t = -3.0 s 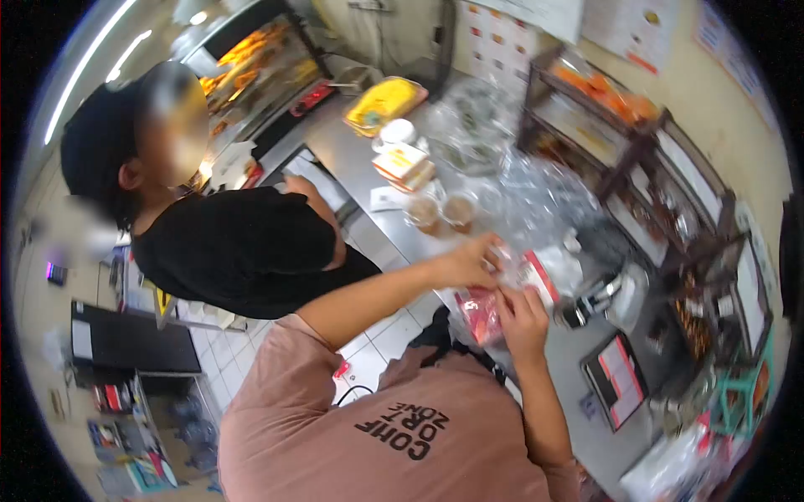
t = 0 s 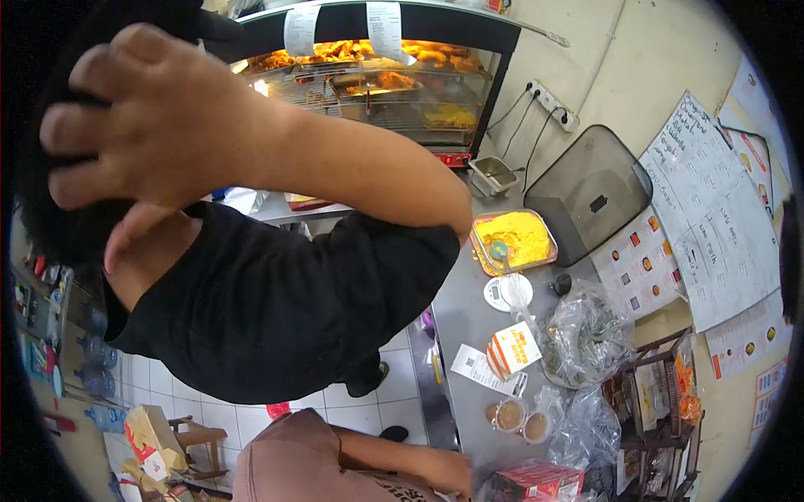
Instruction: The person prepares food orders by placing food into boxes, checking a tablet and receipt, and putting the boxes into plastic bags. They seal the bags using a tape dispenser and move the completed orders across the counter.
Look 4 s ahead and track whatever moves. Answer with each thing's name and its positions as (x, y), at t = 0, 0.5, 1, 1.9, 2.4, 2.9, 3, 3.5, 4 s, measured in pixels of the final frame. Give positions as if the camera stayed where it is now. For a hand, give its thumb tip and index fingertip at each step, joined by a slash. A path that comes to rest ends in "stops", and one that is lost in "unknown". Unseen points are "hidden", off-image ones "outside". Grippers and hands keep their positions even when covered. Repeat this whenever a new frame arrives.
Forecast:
white printed receipt: hidden outside outside outside outside (513, 493) (513, 491) (499, 500) hidden

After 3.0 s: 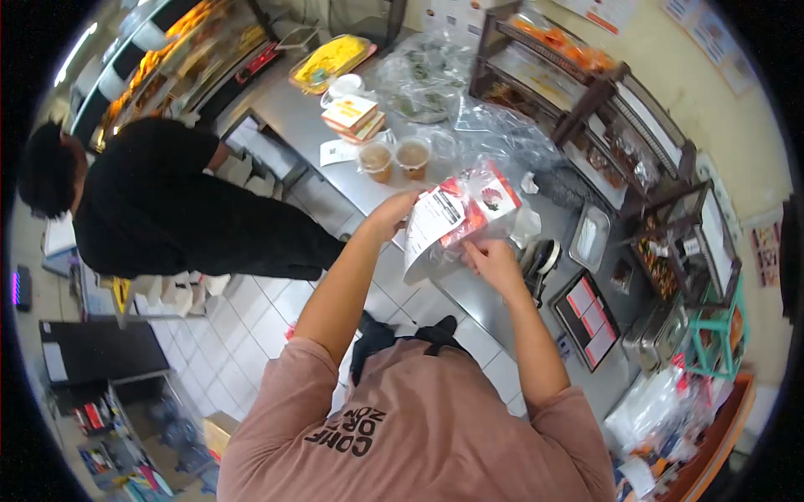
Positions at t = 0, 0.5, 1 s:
red food box in clear plastic bag: (475, 211) (457, 217) hidden
white printed receipt: (432, 223) (431, 244) hidden
left hand: (428, 188)/(438, 196) (326, 324)/(333, 332) (186, 367)/(186, 359)
right hand: (465, 243)/(470, 261) (380, 337)/(394, 338) (240, 302)/(251, 304)

